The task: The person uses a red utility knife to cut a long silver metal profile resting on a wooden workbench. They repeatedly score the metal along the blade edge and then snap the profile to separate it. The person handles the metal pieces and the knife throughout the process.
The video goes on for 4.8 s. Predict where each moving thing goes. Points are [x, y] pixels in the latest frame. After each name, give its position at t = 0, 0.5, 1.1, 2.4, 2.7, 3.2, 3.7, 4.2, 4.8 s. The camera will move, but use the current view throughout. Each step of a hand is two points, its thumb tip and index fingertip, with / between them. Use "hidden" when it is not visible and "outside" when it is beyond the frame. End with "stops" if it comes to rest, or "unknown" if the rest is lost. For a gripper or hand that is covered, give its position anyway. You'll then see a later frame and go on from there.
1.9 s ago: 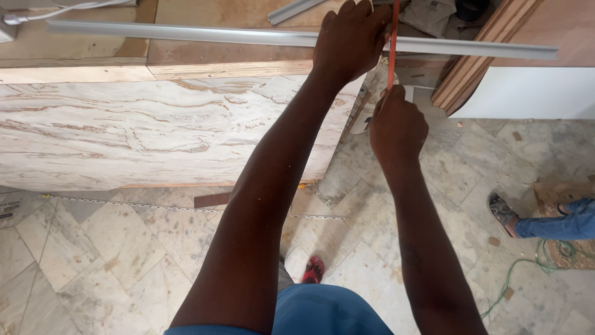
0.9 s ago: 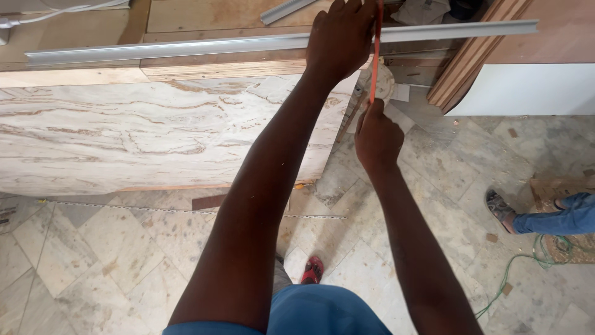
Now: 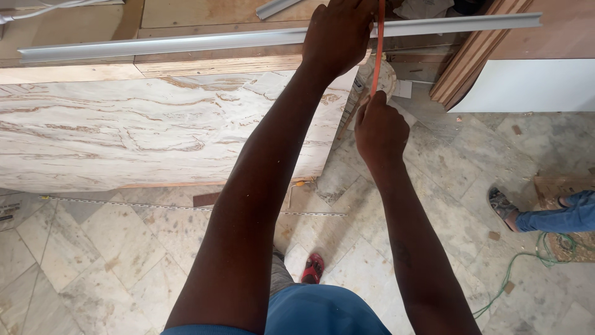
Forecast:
long silver metal profile: [282, 36] [276, 33] [278, 34] [291, 24] [287, 34] [294, 34] stops
red hacksaw blade: [376, 80] [378, 63] [386, 84] [381, 58] [379, 63] [379, 67] [385, 43] [385, 67] [381, 65]
right hand: [367, 99]/[375, 107] [369, 90]/[379, 91] [378, 107]/[385, 110] [374, 79]/[383, 80] [369, 79]/[377, 83] [372, 83]/[378, 90] [377, 66]/[386, 69] [377, 87]/[386, 83] [375, 78]/[381, 89]

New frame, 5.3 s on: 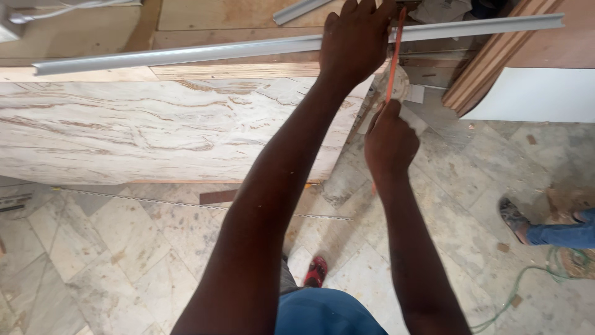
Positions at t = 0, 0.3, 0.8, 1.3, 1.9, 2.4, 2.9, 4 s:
long silver metal profile: [301, 44] [303, 40] [307, 36] [310, 34] [309, 36] [315, 36] [316, 33] [286, 18]
red hacksaw blade: [390, 93] [396, 75] [399, 61] [422, 43] [396, 80] [402, 55] [403, 60] outside
left hand: [386, 26]/[391, 5] [387, 30]/[389, 16] [389, 26]/[395, 11] [392, 28]/[391, 15] [390, 27]/[393, 10] [390, 30]/[395, 8] [394, 28]/[396, 9] [375, 42]/[375, 15]
right hand: [384, 100]/[392, 106] [385, 91]/[396, 97] [391, 79]/[399, 85] [406, 64]/[412, 66] [388, 98]/[396, 100] [390, 72]/[400, 76] [394, 74]/[400, 78] [458, 41]/[477, 26]

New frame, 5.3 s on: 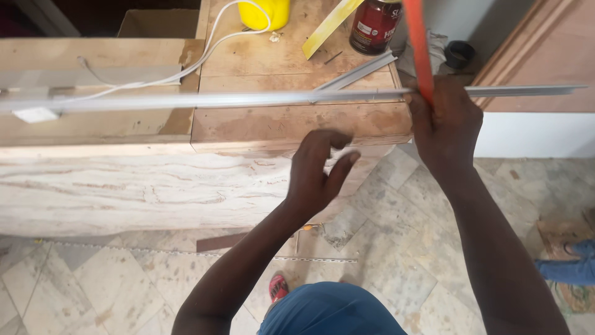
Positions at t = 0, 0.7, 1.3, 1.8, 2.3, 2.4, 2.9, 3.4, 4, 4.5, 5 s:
long silver metal profile: [279, 98] [150, 33] [341, 55] [428, 65] [446, 65] [444, 64] [446, 76] [443, 77] [444, 84] [445, 76] [452, 73]
red hacksaw blade: [420, 54] [312, 63] [305, 68] [396, 98] [386, 109] [387, 108] [384, 98] [382, 122] [382, 132] [385, 122] [378, 128]
left hand: [354, 152]/[347, 138] [142, 31]/[150, 29] [168, 46]/[170, 43] [335, 92]/[332, 80] [366, 85]/[358, 74] [366, 84]/[358, 74] [372, 86]/[360, 80] [367, 87]/[360, 79] stops
right hand: [411, 96]/[416, 95] [296, 73]/[284, 58] [298, 82]/[285, 69] [393, 114]/[407, 78] [389, 123]/[391, 97] [388, 123]/[393, 99] [382, 119]/[390, 122] [377, 133]/[386, 137] [378, 139]/[386, 143] [381, 134]/[391, 141] [373, 136]/[381, 143]

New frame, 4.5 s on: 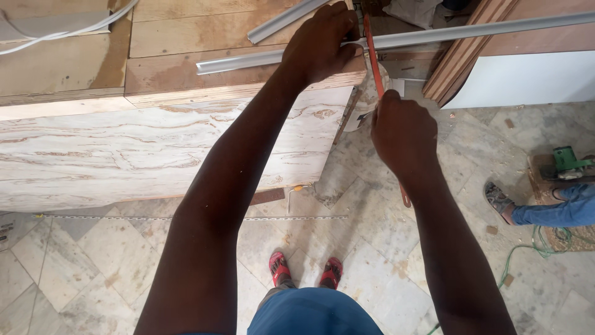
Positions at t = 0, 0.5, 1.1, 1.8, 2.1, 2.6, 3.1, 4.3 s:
long silver metal profile: [454, 33] [462, 30] [448, 35] [424, 35] [393, 36] [440, 28] [442, 37] [446, 34]
red hacksaw blade: [380, 91] [374, 98] [378, 66] [375, 68] [373, 67] [374, 68] [375, 60] [374, 91]
right hand: [376, 106]/[387, 114] [368, 107]/[377, 116] [374, 80]/[383, 86] [369, 82]/[378, 88] [368, 85]/[376, 91] [369, 78]/[378, 86] [370, 81]/[378, 87] [371, 91]/[378, 98]

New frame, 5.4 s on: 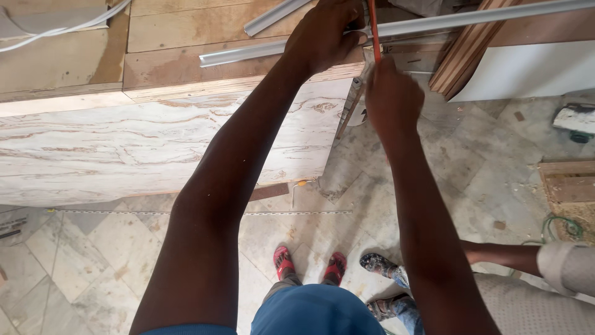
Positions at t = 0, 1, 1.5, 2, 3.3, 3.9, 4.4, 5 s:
long silver metal profile: [457, 20] [447, 17] [466, 14] [405, 11] [469, 17] [462, 20] [467, 25] [472, 21]
red hacksaw blade: [377, 54] [375, 44] [379, 78] [381, 68] [382, 82] [386, 61] [383, 75] [394, 72]
right hand: [374, 75]/[381, 84] [374, 64]/[382, 70] [377, 79]/[385, 86] [379, 83]/[386, 93] [377, 97]/[387, 105] [381, 74]/[390, 86] [377, 92]/[387, 99] [387, 83]/[393, 92]

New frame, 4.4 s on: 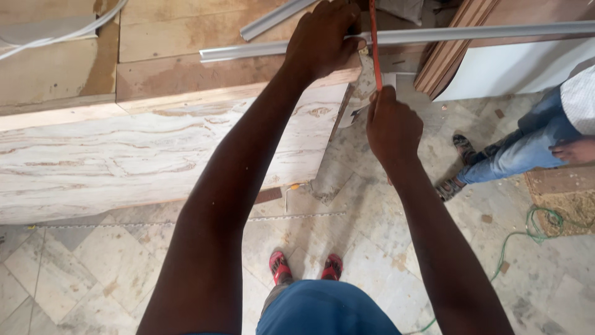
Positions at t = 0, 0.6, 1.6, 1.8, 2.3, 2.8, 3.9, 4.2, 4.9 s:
long silver metal profile: [457, 33] [462, 29] [451, 33] [454, 42] [452, 29] [447, 30] [453, 24] [445, 22] [445, 17]
red hacksaw blade: [378, 82] [389, 79] [371, 94] [375, 54] [373, 57] [372, 93] [381, 93] [377, 91] [371, 79]
left hand: [364, 44]/[350, 33] [365, 43]/[352, 30] [361, 43]/[348, 34] [363, 47]/[349, 37] [360, 41]/[349, 36] [359, 39]/[349, 33] [356, 38]/[343, 26] stops
right hand: [373, 98]/[383, 105] [383, 90]/[389, 98] [365, 96]/[373, 102] [370, 71]/[377, 77] [367, 77]/[375, 84] [366, 96]/[374, 101] [376, 104]/[383, 109] [372, 102]/[381, 108] [366, 89]/[373, 95]

